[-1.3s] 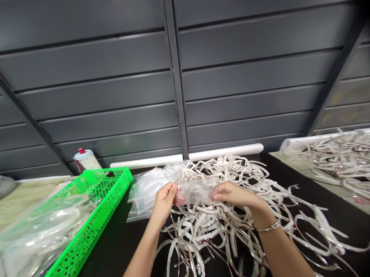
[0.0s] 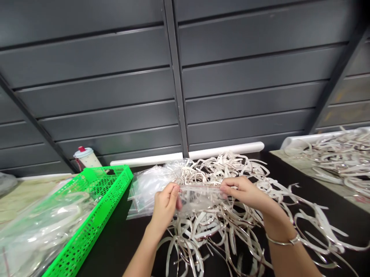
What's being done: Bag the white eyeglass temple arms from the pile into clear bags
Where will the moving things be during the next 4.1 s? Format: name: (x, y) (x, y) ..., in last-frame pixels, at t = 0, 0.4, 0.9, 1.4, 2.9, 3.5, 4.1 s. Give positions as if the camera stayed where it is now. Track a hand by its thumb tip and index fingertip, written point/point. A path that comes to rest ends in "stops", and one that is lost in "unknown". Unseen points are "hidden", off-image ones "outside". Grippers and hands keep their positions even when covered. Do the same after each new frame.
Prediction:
clear bag filled with temple arms: (199, 199) (209, 201) (149, 180) (65, 219) (83, 197) stops
bunch of white temple arms: hidden hidden hidden hidden (197, 187) (176, 171) (180, 175)
left hand: (179, 187)/(181, 196) (166, 182)/(173, 180) (141, 179)/(145, 181) (60, 183)/(56, 183) (197, 192)/(199, 197) (178, 179)/(180, 174) (180, 179)/(183, 175)
right hand: (218, 186)/(223, 199) (202, 189)/(202, 195) unknown

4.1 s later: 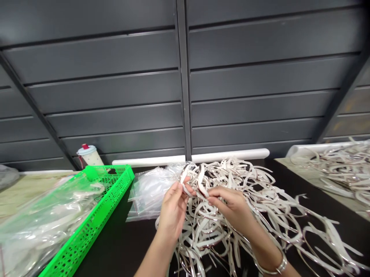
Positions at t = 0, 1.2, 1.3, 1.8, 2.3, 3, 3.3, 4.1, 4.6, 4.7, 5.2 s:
bunch of white temple arms: (186, 178) (177, 175) (177, 175) (178, 175) (178, 175) (180, 176) (179, 175) (175, 175) stops
left hand: (185, 183)/(188, 179) (176, 181)/(181, 180) (176, 182)/(181, 180) (177, 182)/(181, 179) (177, 182)/(182, 180) (178, 182)/(182, 180) (176, 181)/(180, 179) (173, 181)/(178, 178) stops
right hand: (207, 196)/(204, 202) (218, 190)/(216, 192) (218, 185)/(217, 188) (232, 169)/(229, 175) (225, 188)/(224, 188) (226, 172)/(226, 173) (208, 195)/(204, 190) (232, 172)/(229, 169) (224, 186)/(230, 196) (223, 196)/(232, 203) (220, 182)/(227, 189)

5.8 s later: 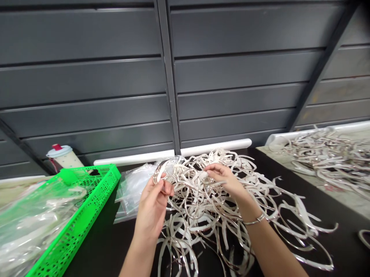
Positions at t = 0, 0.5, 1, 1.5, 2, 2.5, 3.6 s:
bunch of white temple arms: (162, 172) (172, 173) (183, 176) (168, 171) (170, 171) (180, 173) (199, 179)
left hand: (165, 180)/(165, 177) (167, 179)/(178, 176) (181, 185)/(187, 185) (167, 181)/(170, 182) (170, 181)/(173, 182) (173, 181)/(187, 185) (197, 201)/(202, 205)
right hand: (207, 172)/(205, 172) (198, 190)/(197, 191) (188, 197)/(190, 203) (217, 181)/(222, 190) (224, 179)/(231, 189) (212, 202)/(201, 204) (223, 177)/(225, 174)

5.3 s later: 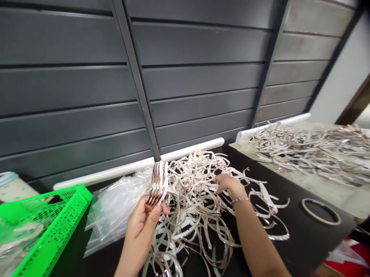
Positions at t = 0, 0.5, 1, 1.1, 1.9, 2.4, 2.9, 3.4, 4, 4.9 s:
bunch of white temple arms: (158, 185) (157, 185) (155, 185) (154, 185) (156, 185) (151, 184) (169, 190) (174, 191) (179, 193) (175, 189)
left hand: (161, 202)/(165, 210) (161, 203)/(164, 210) (158, 204)/(161, 211) (157, 205)/(160, 211) (157, 198)/(162, 205) (152, 196)/(158, 205) (175, 209)/(177, 202) (174, 214)/(176, 209) (177, 216)/(181, 224) (156, 203)/(152, 191)

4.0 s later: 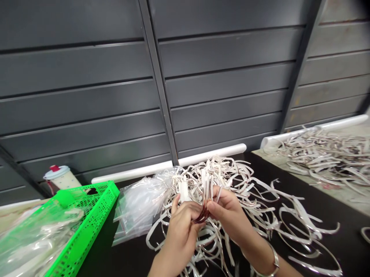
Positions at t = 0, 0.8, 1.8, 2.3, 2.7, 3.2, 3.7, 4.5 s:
bunch of white temple arms: (201, 196) (197, 192) (200, 198) (185, 200) (176, 192) (183, 202) (184, 204) (164, 193)
left hand: (198, 219)/(203, 228) (178, 203)/(175, 192) (205, 223)/(205, 221) (201, 213)/(200, 214) (184, 205)/(190, 211) (187, 222)/(190, 225) (198, 226)/(192, 235) (172, 209)/(179, 215)
right hand: (207, 205)/(206, 206) (192, 231)/(190, 223) (205, 179)/(193, 183) (191, 208)/(185, 206) (202, 190)/(197, 198) (210, 216)/(191, 221) (199, 202)/(200, 210) (200, 242)/(205, 252)

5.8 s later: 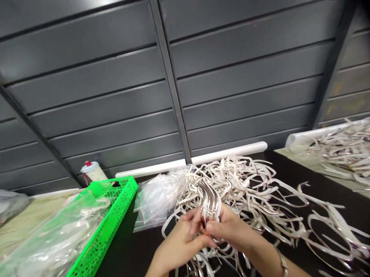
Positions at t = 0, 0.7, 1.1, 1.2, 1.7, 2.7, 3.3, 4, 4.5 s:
bunch of white temple arms: (209, 202) (265, 186) (260, 183) (259, 184) (254, 183) (228, 187) (227, 192) (223, 195) (223, 189)
empty clear zip bag: hidden (162, 195) (162, 195) (162, 194) (171, 185) (194, 207) (204, 209) (200, 217) (197, 224)
left hand: (217, 240)/(222, 234) (163, 197)/(161, 193) (161, 197)/(158, 194) (160, 196)/(157, 193) (157, 182)/(160, 189) (173, 191)/(171, 193) (205, 217)/(206, 204) (193, 211)/(197, 195) (180, 209)/(194, 207)
right hand: (207, 228)/(196, 230) (265, 180)/(246, 173) (258, 177)/(243, 177) (254, 175)/(243, 177) (238, 185)/(231, 185) (212, 199)/(213, 206) (200, 209)/(206, 214) (203, 223)/(210, 225) (213, 214)/(221, 221)

